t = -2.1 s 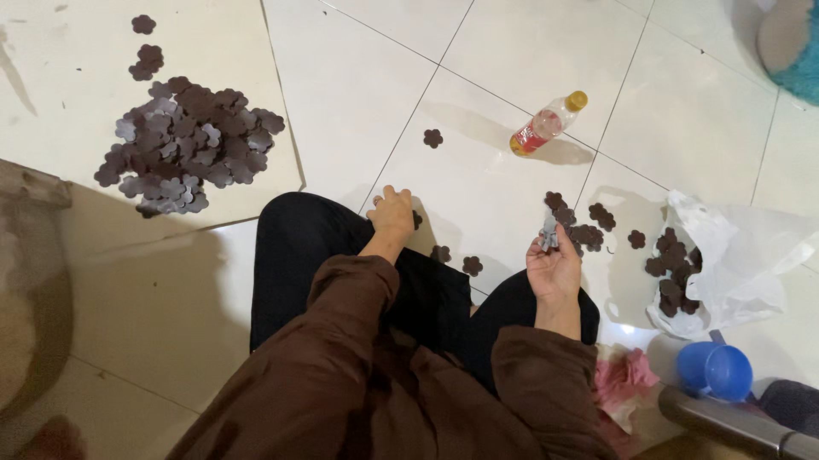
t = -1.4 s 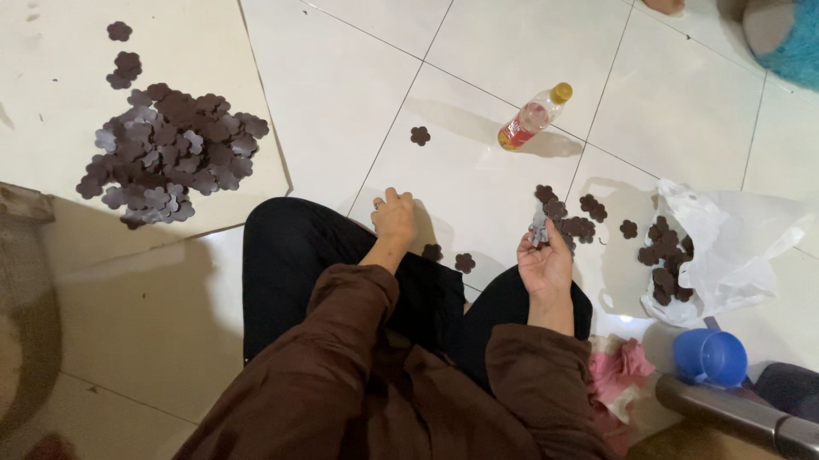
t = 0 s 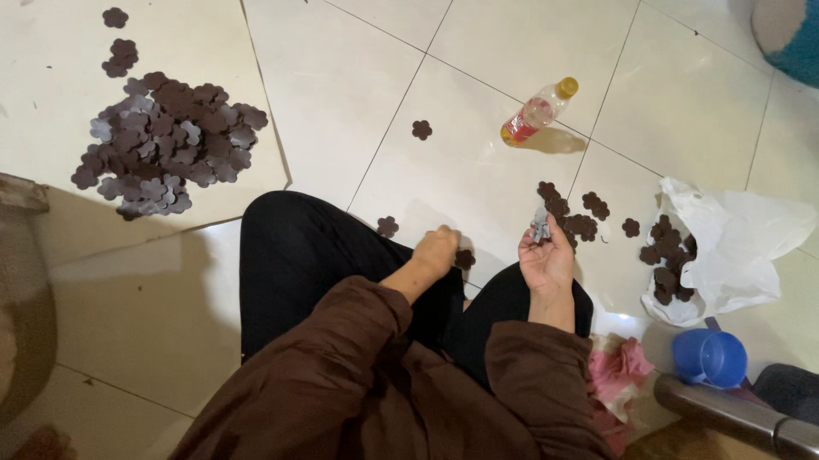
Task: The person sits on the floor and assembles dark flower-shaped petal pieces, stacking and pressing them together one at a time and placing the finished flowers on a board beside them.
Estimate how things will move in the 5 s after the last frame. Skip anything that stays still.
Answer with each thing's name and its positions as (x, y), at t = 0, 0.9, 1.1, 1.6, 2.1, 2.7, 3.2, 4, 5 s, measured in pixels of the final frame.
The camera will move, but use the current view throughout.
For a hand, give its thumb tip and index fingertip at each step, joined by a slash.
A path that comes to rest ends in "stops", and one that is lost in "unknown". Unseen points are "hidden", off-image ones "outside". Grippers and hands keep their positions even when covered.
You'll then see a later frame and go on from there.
dark brown flower cutout: (421, 129) (421, 129) (421, 129) (421, 129) (421, 129) (425, 130) (436, 173) stops
small gray cloth wad: (540, 227) (541, 224) (541, 225) (541, 223) (509, 201) (463, 174) (451, 167) (440, 166) (450, 169)
small bunch of dark flower cutouts: hidden hidden hidden (407, 223) (450, 200) (443, 210) stops
dark brown flower cutout: (386, 226) (379, 198) hidden hidden hidden hidden hidden hidden hidden
left hand: (450, 253)/(460, 233) (407, 204)/(405, 200) (397, 214)/(394, 206) (401, 220)/(404, 208) (463, 208)/(460, 186) (418, 125)/(427, 111) (429, 158)/(429, 153) stops
right hand: (553, 209)/(543, 207) (553, 208)/(545, 208) (554, 209)/(545, 208) (554, 211)/(546, 210) (517, 190)/(512, 187) (467, 169)/(467, 164) (452, 170)/(455, 164) (436, 172)/(440, 172) (448, 171)/(448, 169)

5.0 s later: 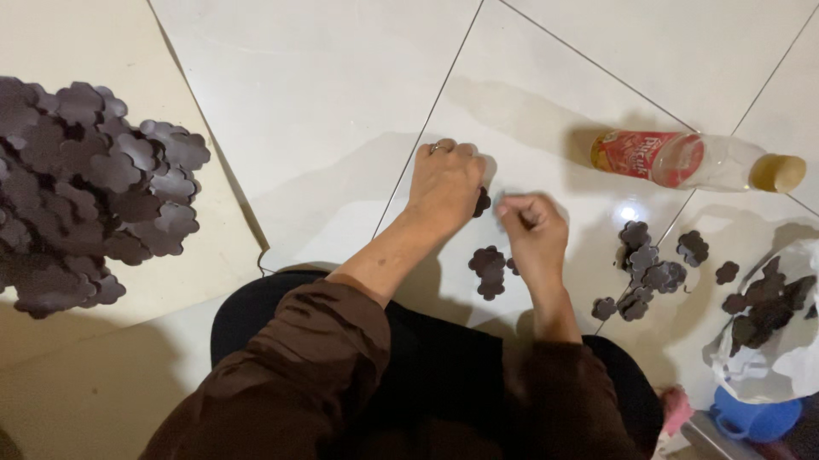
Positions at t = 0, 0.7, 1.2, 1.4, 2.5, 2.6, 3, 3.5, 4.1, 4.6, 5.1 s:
small gray cloth wad: (502, 207) (491, 197) (483, 219) (514, 204) (495, 198) (491, 196) (497, 203) (521, 197) (495, 200) (510, 198) (515, 211)
left hand: (472, 188)/(472, 180) (471, 188)/(474, 173) (477, 183)/(482, 182) (477, 189)/(480, 191) (472, 187)/(471, 180) (471, 186)/(471, 180) (470, 186)/(472, 179) (468, 186)/(464, 172) (464, 180)/(464, 157) (461, 179)/(463, 157) (459, 175)/(473, 153)
right hand: (497, 209)/(498, 206) (486, 206)/(492, 202) (480, 222)/(485, 221) (513, 213)/(514, 209) (495, 204)/(500, 198) (488, 205)/(493, 203) (493, 211)/(494, 208) (516, 202)/(516, 200) (488, 206)/(491, 203) (503, 205)/(505, 201) (514, 213)/(516, 211)

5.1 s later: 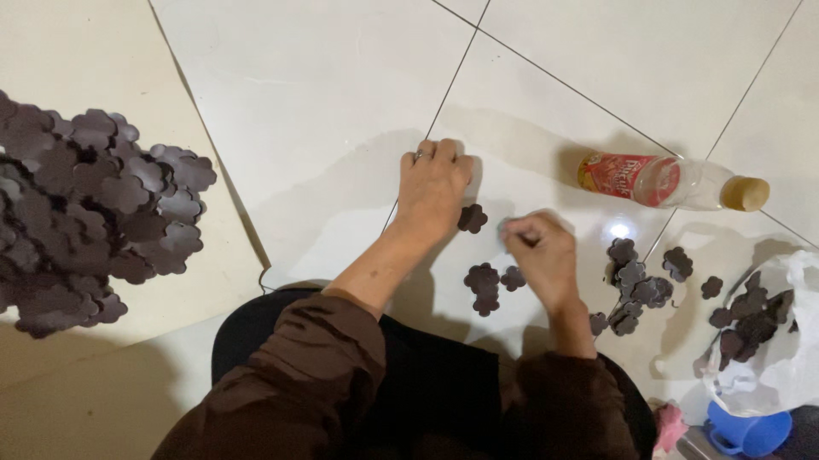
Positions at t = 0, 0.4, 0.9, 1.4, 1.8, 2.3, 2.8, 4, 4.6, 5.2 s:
dark brown flower cutout: (472, 218) (476, 216) (473, 211) (474, 211) (472, 208) (482, 198) (523, 186) (477, 204) (310, 177) (165, 224)
small gray cloth wad: (507, 230) (529, 212) (477, 227) (477, 223) (481, 209) (502, 227) (574, 214) (474, 227) (526, 260) (526, 260)
plastic bottle with red label and yellow cap: (669, 181) (669, 181) (669, 181) (669, 181) (669, 181) (669, 181) (669, 181) (669, 181) (669, 181) (637, 211)
left hand: (453, 196)/(466, 176) (473, 208)/(481, 200) (464, 210)/(466, 192) (465, 202)/(463, 191) (463, 202)/(461, 190) (474, 192)/(468, 188) (509, 187)/(515, 159) (471, 195)/(471, 193) (299, 175)/(299, 156) (194, 237)/(164, 208)
right hand: (506, 232)/(507, 230) (530, 216)/(534, 211) (473, 236)/(478, 233) (472, 229)/(476, 227) (483, 214)/(485, 212) (505, 226)/(505, 221) (597, 207)/(597, 199) (471, 237)/(467, 234) (606, 232)/(668, 204) (610, 222)/(658, 178)

